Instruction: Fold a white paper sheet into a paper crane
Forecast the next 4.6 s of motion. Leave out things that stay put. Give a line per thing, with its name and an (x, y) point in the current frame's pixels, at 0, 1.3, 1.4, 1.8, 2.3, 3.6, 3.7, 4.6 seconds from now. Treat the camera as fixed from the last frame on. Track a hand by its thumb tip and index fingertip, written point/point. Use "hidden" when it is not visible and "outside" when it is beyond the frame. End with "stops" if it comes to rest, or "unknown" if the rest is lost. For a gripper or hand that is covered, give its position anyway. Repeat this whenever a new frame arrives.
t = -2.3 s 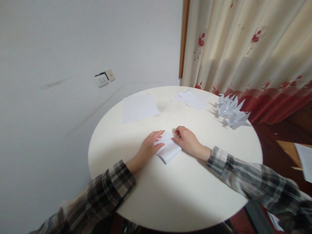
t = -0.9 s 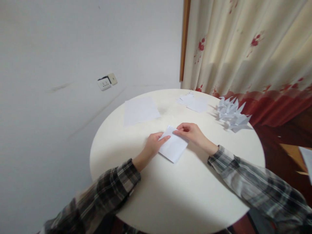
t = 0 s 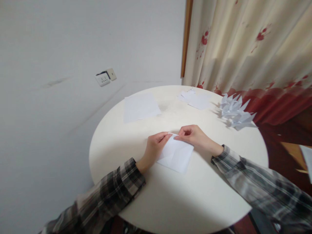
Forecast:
white paper sheet: (175, 153) (170, 143) (170, 143) (170, 143) (178, 148) (176, 146) (176, 148) (177, 144)
left hand: (170, 136)/(173, 137) (158, 129)/(162, 129) (158, 129)/(162, 129) (157, 128)/(161, 129) (168, 136)/(166, 140) (170, 137)/(169, 138) (172, 139)/(170, 141) (170, 135)/(169, 133)
right hand: (175, 138)/(180, 141) (179, 132)/(181, 132) (180, 131)/(181, 130) (182, 128)/(181, 128) (182, 133)/(185, 134) (181, 145)/(180, 144) (180, 138)/(180, 137) (184, 130)/(186, 132)

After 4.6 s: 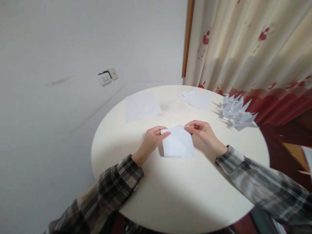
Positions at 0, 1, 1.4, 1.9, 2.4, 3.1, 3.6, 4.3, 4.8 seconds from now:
white paper sheet: (177, 142) (178, 148) (177, 150) (179, 152) (177, 146) (174, 142) (174, 144) (177, 143) (179, 142)
left hand: (171, 134)/(169, 131) (172, 137)/(177, 135) (174, 141)/(178, 143) (176, 152)/(180, 145) (173, 162)/(182, 159) (170, 166)/(177, 155) (159, 163)/(166, 156) (160, 157)/(167, 154) (181, 169)/(185, 149)
right hand: (185, 128)/(186, 130) (190, 136)/(189, 137) (180, 140)/(177, 141) (181, 140)/(178, 141) (181, 139)/(178, 140) (180, 141)/(178, 140) (181, 140)/(178, 139) (184, 139)/(179, 137) (185, 140)/(181, 137)

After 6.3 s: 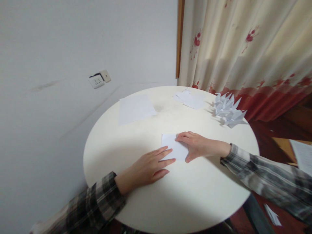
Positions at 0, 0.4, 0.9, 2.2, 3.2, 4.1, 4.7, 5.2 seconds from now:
white paper sheet: (175, 148) (175, 147) (173, 151) (172, 161) (179, 137) (176, 144) (174, 145) (173, 146)
left hand: (167, 172)/(174, 162) (153, 167)/(163, 161) (167, 168)/(166, 162) (167, 136)/(168, 142) (175, 149)/(173, 129) (171, 151)/(175, 142) (166, 147)/(172, 137) (171, 151)/(174, 143)
right hand: (187, 164)/(176, 142) (187, 163)/(176, 142) (181, 161)/(175, 146) (175, 143)/(183, 149) (177, 137)/(181, 141) (184, 140)/(189, 137) (186, 136)/(189, 132) (183, 151)/(180, 152)

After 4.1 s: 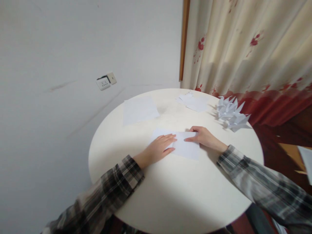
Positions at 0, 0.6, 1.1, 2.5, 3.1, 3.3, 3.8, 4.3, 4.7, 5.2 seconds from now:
right hand: (186, 140)/(191, 137) (188, 136)/(190, 133) (185, 149)/(182, 150) (187, 158)/(179, 156) stops

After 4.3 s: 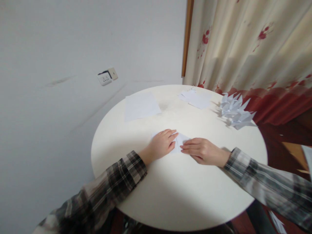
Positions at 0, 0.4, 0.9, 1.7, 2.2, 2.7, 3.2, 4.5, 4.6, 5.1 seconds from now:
right hand: (190, 154)/(181, 154) (191, 153)/(181, 153) (191, 154)/(181, 154) (191, 154)/(181, 155) (190, 137)/(182, 136) (196, 138)/(185, 142) (210, 148)/(197, 147) (213, 155)/(201, 151) (215, 154)/(203, 152) (192, 146)/(182, 142)

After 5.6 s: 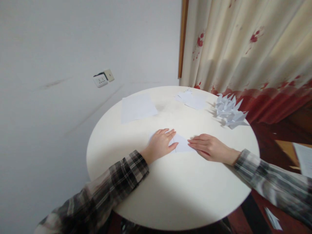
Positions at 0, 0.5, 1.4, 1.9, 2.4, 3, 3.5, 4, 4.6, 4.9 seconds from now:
left hand: (177, 143)/(176, 133) (180, 149)/(177, 133) (176, 145)/(177, 135) (176, 145)/(178, 135) unknown
right hand: (197, 150)/(187, 147) (210, 157)/(200, 153) (190, 155)/(179, 152) stops

